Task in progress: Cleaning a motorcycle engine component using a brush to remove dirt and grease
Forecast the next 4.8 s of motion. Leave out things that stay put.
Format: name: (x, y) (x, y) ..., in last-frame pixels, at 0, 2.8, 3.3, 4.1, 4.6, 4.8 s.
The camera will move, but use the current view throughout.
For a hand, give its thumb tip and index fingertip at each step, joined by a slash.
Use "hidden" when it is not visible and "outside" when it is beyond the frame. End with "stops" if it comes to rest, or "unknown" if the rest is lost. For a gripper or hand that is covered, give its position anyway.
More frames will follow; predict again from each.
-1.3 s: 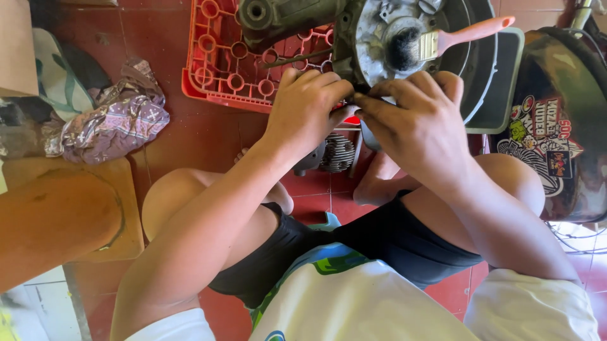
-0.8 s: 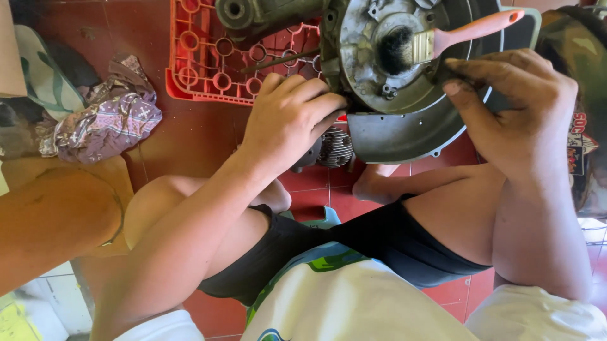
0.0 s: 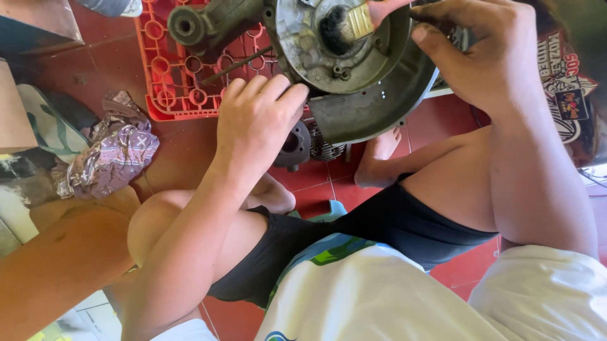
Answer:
left hand: (294, 93)/(294, 100) (289, 104)/(291, 113) (292, 93)/(289, 104) (283, 90)/(288, 104) (288, 95)/(293, 110) (293, 91)/(293, 109)
right hand: (420, 26)/(420, 12) (488, 40)/(501, 38) (468, 58)/(471, 31) (456, 75)/(456, 47) (438, 94)/(437, 53) (435, 96)/(433, 53)

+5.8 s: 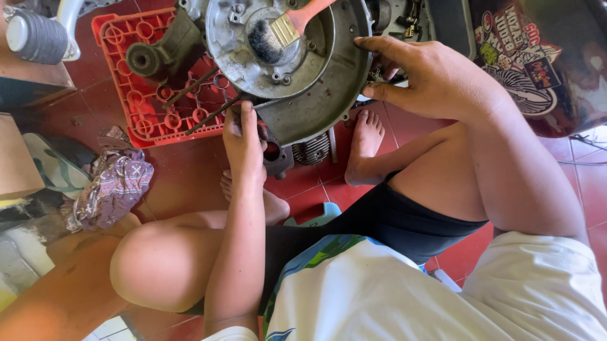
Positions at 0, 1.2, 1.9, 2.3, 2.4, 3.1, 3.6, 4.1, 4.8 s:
left hand: (244, 102)/(251, 115) (247, 99)/(254, 120) (250, 100)/(261, 110) (250, 103)/(258, 113) (249, 102)/(259, 113) (248, 100)/(259, 124) (249, 102)/(256, 130) (248, 107)/(258, 128) (244, 111)/(246, 102)
right hand: (367, 94)/(358, 40) (371, 95)/(357, 37) (367, 96)/(355, 38) (364, 98)/(353, 38) (365, 98)/(353, 38) (363, 98)/(352, 38) (362, 98)/(352, 39) (362, 97)/(356, 53) (343, 50)/(344, 24)

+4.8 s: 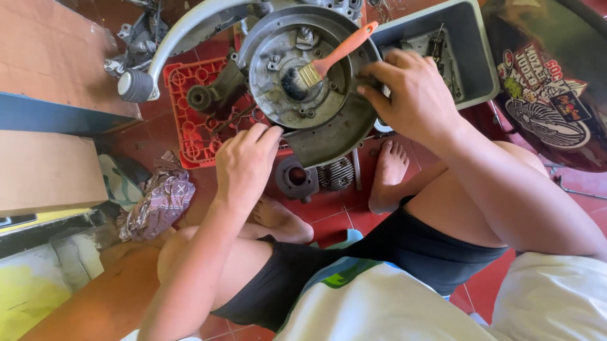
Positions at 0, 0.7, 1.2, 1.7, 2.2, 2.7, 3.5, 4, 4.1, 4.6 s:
paintbrush with orange handle: (322, 66) (330, 59) (329, 38) (325, 54) (331, 61) (340, 56) (332, 64) (335, 63) (334, 63) (334, 73)
left hand: (276, 140)/(278, 132) (279, 133)/(275, 131) (271, 140)/(282, 130) (265, 132)/(279, 127) (280, 146)/(277, 128) (278, 138)/(277, 128) (282, 136)/(279, 127) (281, 135)/(276, 128) (280, 135)/(276, 128) (267, 121)/(264, 118)
right hand: (360, 90)/(362, 70) (371, 63)/(365, 40) (374, 52)/(372, 39) (368, 62)/(372, 56) (371, 69)/(373, 57) (381, 66)/(386, 53) (370, 72)/(365, 54) (372, 72)/(361, 53) (370, 72)/(359, 53) (366, 79)/(359, 62)

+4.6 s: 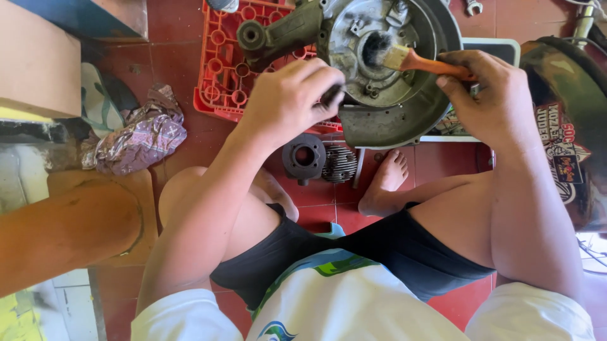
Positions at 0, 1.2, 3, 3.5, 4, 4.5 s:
paintbrush with orange handle: (416, 63) (423, 64) (409, 47) (384, 48) (384, 48) hidden
left hand: (336, 87)/(337, 82) outside outside (314, 12)/(321, 3) (317, 13)/(324, 8) (319, 17)/(320, 13)
right hand: (446, 79)/(446, 60) (446, 75)/(450, 59) (427, 59)/(437, 31) outside outside (325, 4)/outside

